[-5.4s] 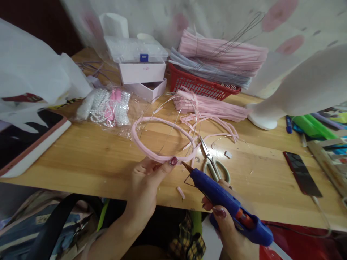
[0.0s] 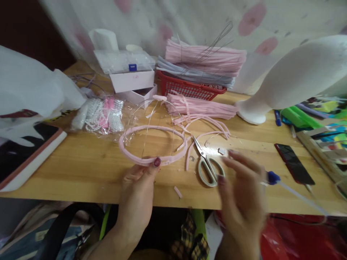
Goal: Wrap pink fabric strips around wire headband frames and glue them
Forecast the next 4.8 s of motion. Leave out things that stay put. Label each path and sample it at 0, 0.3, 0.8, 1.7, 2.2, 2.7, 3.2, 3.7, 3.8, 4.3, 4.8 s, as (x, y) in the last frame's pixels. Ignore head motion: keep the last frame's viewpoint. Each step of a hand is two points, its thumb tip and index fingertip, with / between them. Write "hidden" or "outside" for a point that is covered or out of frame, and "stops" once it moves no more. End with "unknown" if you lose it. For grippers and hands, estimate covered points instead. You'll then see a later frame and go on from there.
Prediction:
pink-wrapped wire headband frame: (153, 143) (150, 144) (156, 145) (159, 148) stops
left hand: (160, 158)/(156, 159) (151, 158)/(152, 158) (134, 173)/(135, 158) (142, 167)/(141, 169) (144, 168)/(142, 173) (137, 168)/(140, 174) (138, 169)/(139, 177) (138, 170)/(140, 177) (138, 170)/(140, 178) (138, 168)/(139, 176) (138, 166)/(138, 172)

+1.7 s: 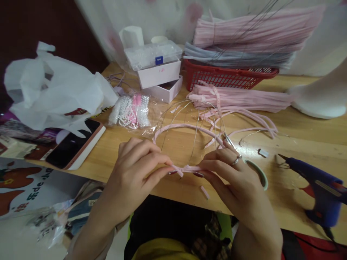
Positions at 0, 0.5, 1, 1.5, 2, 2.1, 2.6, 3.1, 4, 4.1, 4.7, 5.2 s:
left hand: (171, 165)/(170, 166) (172, 166)/(171, 171) (166, 164)/(169, 171) (166, 166)/(168, 174) (166, 167)/(169, 174) (166, 167)/(168, 175) (166, 165)/(167, 173) (166, 162)/(167, 168) (167, 166)/(167, 171) (167, 165)/(167, 172) (166, 167)/(168, 175) (167, 168)/(169, 175)
right hand: (201, 168)/(198, 171) (199, 170)/(196, 173) (199, 172)/(195, 174) (198, 172)/(194, 175) (198, 173)/(192, 175) (197, 172)/(192, 175) (197, 171)/(193, 175) (197, 171)/(194, 175) (196, 172)/(193, 175) (197, 172)/(193, 175) (199, 173)/(194, 176) (200, 173)/(197, 176)

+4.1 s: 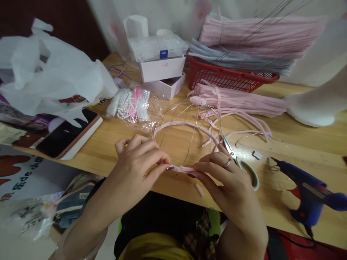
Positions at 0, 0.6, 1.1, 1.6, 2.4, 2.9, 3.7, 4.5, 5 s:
pink-wrapped wire headband frame: (186, 144) (186, 145) (188, 146) (188, 145) (192, 143) (194, 141) (195, 141) (192, 144) (192, 143)
left hand: (165, 160)/(165, 167) (164, 163)/(165, 170) (164, 163)/(167, 170) (164, 162)/(167, 168) (170, 158)/(172, 165) (173, 155)/(176, 161) (168, 149)/(175, 151) (184, 170)/(184, 166) (179, 171)/(181, 165)
right hand: (194, 168)/(191, 171) (196, 170)/(192, 172) (197, 170)/(195, 173) (198, 169)/(195, 172) (202, 168)/(200, 170) (203, 166)/(201, 168) (201, 165)/(201, 168) (200, 169)/(199, 172) (199, 169)/(196, 171)

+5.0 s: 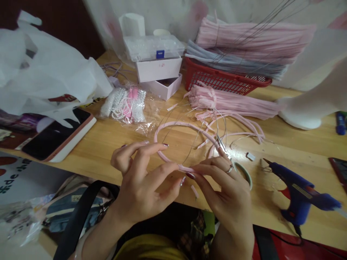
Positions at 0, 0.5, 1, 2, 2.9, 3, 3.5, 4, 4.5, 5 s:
pink-wrapped wire headband frame: (187, 145) (185, 144) (186, 146) (192, 137) (238, 134) (239, 135) (237, 141) (230, 133) (226, 127) (218, 126)
left hand: (174, 173)/(176, 168) (175, 165)/(176, 161) (171, 164)/(177, 164) (165, 171)/(173, 178) (169, 150)/(161, 154) (185, 154)/(179, 142) (206, 160)/(195, 163) (213, 160)/(205, 161) (185, 149)/(177, 159) (166, 144)/(162, 147)
right hand: (194, 171)/(191, 173) (193, 169)/(191, 173) (195, 172)/(195, 176) (205, 161)/(203, 166) (257, 169)/(252, 172) (248, 172)/(246, 177) (220, 175)/(216, 184) (220, 168)/(217, 175) (215, 160)/(213, 165) (209, 158)/(204, 162)

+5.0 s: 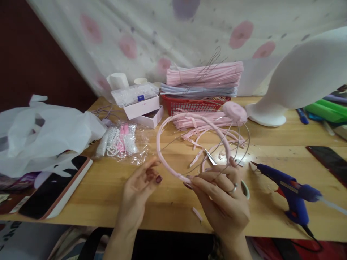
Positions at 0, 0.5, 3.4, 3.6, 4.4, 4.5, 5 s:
pink-wrapped wire headband frame: (194, 147) (187, 155) (212, 137) (211, 138) (222, 136) (221, 135) (211, 135)
left hand: (156, 173)/(154, 175) (169, 174)/(170, 179) unknown
right hand: (195, 177)/(190, 182) (187, 183)/(182, 188) (293, 170)/(262, 183) (282, 176)/(256, 189) (244, 170)/(233, 179) (243, 167)/(233, 176) (220, 162)/(218, 171)

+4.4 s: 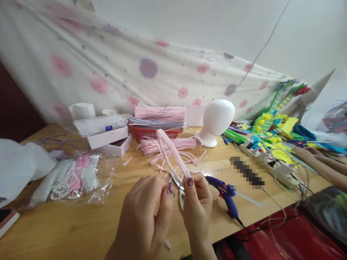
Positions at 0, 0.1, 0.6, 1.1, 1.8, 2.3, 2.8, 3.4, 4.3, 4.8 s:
pink-wrapped wire headband frame: (175, 157) (175, 156) (169, 157) (160, 160) (156, 165) (151, 178) (148, 189) stops
left hand: (166, 187)/(168, 204) (146, 187)/(146, 210) (101, 184)/(99, 175) (124, 186)/(120, 187) (132, 182)/(130, 185) (118, 192)/(127, 183) (132, 223)/(142, 207) (135, 230)/(140, 206) (133, 236)/(145, 210) (151, 215)/(148, 203)
right hand: (188, 178)/(185, 188) (188, 177)/(185, 186) (175, 176)/(175, 185) (168, 179)/(169, 188) (164, 182)/(166, 191) (150, 197)/(147, 197) (154, 203)/(146, 205) (155, 202)/(144, 202) (162, 198)/(153, 196) (150, 208)/(143, 205)

